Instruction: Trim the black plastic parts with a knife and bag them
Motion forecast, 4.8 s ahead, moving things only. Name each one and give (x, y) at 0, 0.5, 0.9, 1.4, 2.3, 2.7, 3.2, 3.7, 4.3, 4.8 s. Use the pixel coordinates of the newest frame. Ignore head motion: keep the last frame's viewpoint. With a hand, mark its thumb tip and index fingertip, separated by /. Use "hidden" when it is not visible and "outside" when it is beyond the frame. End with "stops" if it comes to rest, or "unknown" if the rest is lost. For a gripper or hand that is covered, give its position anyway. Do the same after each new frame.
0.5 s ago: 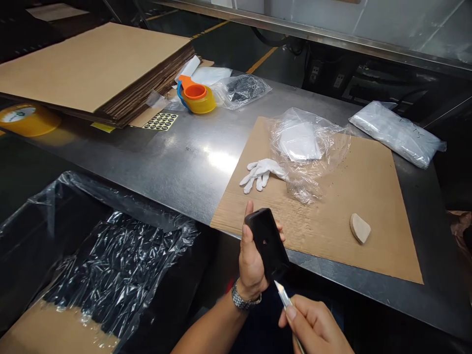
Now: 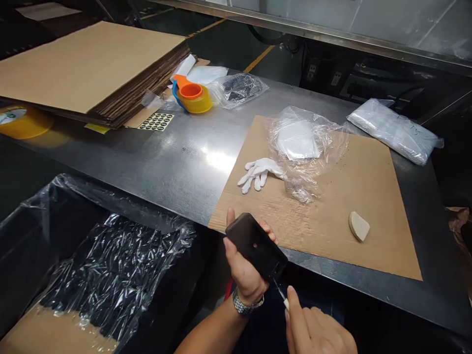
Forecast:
black plastic housing: (256, 248) (254, 249) (259, 247) (265, 250) (267, 253) (268, 253) (271, 253) (274, 254) (282, 255) (287, 265)
cream-handled trimming knife: (291, 315) (288, 317) (298, 307) (315, 300) (315, 307) (316, 305) (316, 301) (314, 297) (326, 281) (335, 231)
left hand: (226, 233)/(228, 207) (224, 237)/(222, 211) (235, 230)/(239, 208) (249, 222)/(255, 205) (250, 225)/(254, 206) (252, 224)/(256, 208) (257, 221)/(262, 208) (259, 225)/(263, 208) (275, 223)/(284, 215) (286, 232)/(304, 240)
right hand: (292, 305)/(282, 289) (293, 306)/(283, 294) (305, 304)/(293, 287) (312, 302)/(305, 277) (307, 304)/(303, 280) (307, 300)/(304, 276) (311, 299)/(309, 302) (306, 293)/(312, 308) (313, 280)/(309, 286) (317, 245)/(314, 232)

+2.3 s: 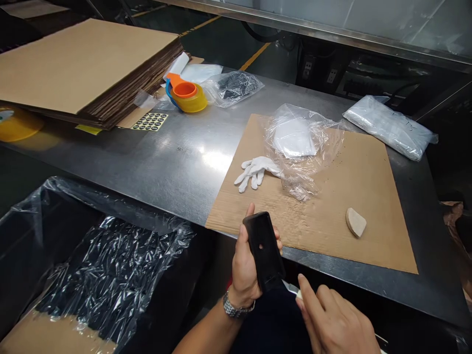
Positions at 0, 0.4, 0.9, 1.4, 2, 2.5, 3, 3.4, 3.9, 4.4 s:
black plastic housing: (264, 251) (265, 250) (268, 250) (270, 252) (278, 253) (284, 261) (290, 272) (292, 287) (292, 296) (292, 279)
cream-handled trimming knife: (313, 303) (314, 302) (313, 297) (312, 293) (323, 277) (335, 229) stops
left hand: (246, 224)/(250, 205) (249, 223)/(253, 206) (253, 220)/(259, 207) (256, 224)/(259, 207) (272, 222)/(282, 213) (283, 230)/(301, 237) (295, 239)/(309, 251) (291, 247)/(318, 287) (295, 254)/(320, 302) (293, 245)/(297, 237)
right hand: (304, 300)/(300, 277) (305, 296)/(301, 273) (308, 295)/(307, 298) (304, 289)/(310, 305) (310, 276)/(307, 282) (314, 242)/(311, 229) (280, 295)/(272, 291) (304, 253)/(297, 241) (307, 259)/(301, 256) (299, 263)/(299, 269)

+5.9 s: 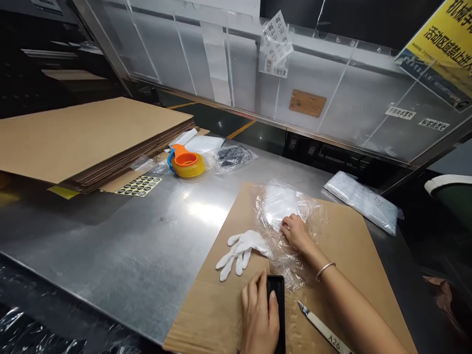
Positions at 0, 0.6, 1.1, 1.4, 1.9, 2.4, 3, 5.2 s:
black plastic housing: (276, 315) (275, 317) (275, 317) (275, 317) (275, 317) (292, 323) outside hidden
small clear plastic bag: (282, 216) (293, 263) (295, 288) (300, 303) (282, 304) (263, 298) (274, 326) hidden
left hand: (269, 291)/(267, 271) (292, 253)/(293, 242) (292, 275)/(289, 281) (299, 302)/(294, 305) (272, 307)/(278, 299) (247, 304)/(255, 294) (259, 331)/(262, 334) unknown
right hand: (279, 223)/(280, 220) (303, 255)/(300, 266) (304, 287)/(304, 294) (297, 304)/(309, 316) (290, 306)/(287, 311) outside outside unknown

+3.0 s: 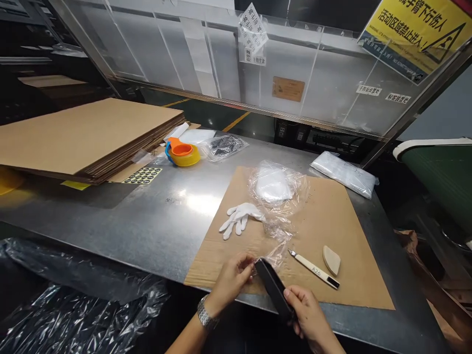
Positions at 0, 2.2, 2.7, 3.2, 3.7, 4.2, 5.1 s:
black plastic housing: hidden outside outside (282, 257) (282, 285) (276, 312) (273, 320)
beige wedge-shaped block: (331, 260) (331, 260) (331, 260) (331, 260) (329, 260) (302, 313) (282, 300)

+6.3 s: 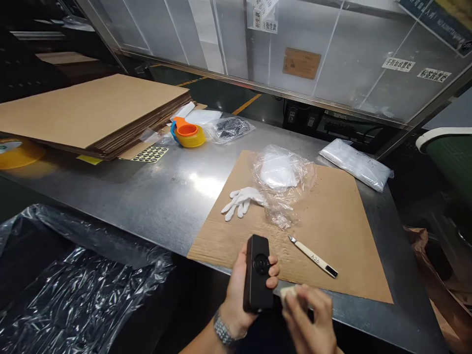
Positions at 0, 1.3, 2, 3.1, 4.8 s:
black plastic housing: (258, 273) (270, 308) (264, 306) (236, 264) (219, 271)
cream-handled trimming knife: (313, 257) (313, 257) (313, 257) (260, 331) hidden
beige wedge-shaped block: (290, 297) (326, 235) stops
left hand: (256, 244)/(271, 256) (280, 300)/(288, 292) (273, 277)/(283, 275) (219, 243)/(234, 231) (192, 262)/(195, 240)
right hand: (293, 308)/(287, 299) (286, 282)/(290, 289) (290, 261)/(290, 270) (251, 320)/outside unknown

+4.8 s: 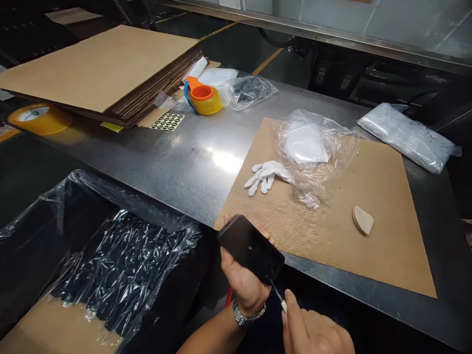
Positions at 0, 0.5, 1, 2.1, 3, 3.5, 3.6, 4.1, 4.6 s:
black plastic housing: (251, 250) (247, 253) (261, 246) (270, 252) (275, 254) (276, 254) (276, 254) (277, 251) (282, 255)
cream-handled trimming knife: hidden (286, 316) (312, 299) (322, 308) (323, 301) (321, 302) (321, 302) (315, 322) (305, 291)
left hand: (223, 238)/(223, 214) (218, 246)/(215, 218) (242, 228)/(259, 217) (256, 228)/(265, 213) (265, 226)/(278, 217) (265, 225)/(275, 215) (265, 224)/(274, 215) (266, 223)/(281, 215) (270, 228)/(283, 222)

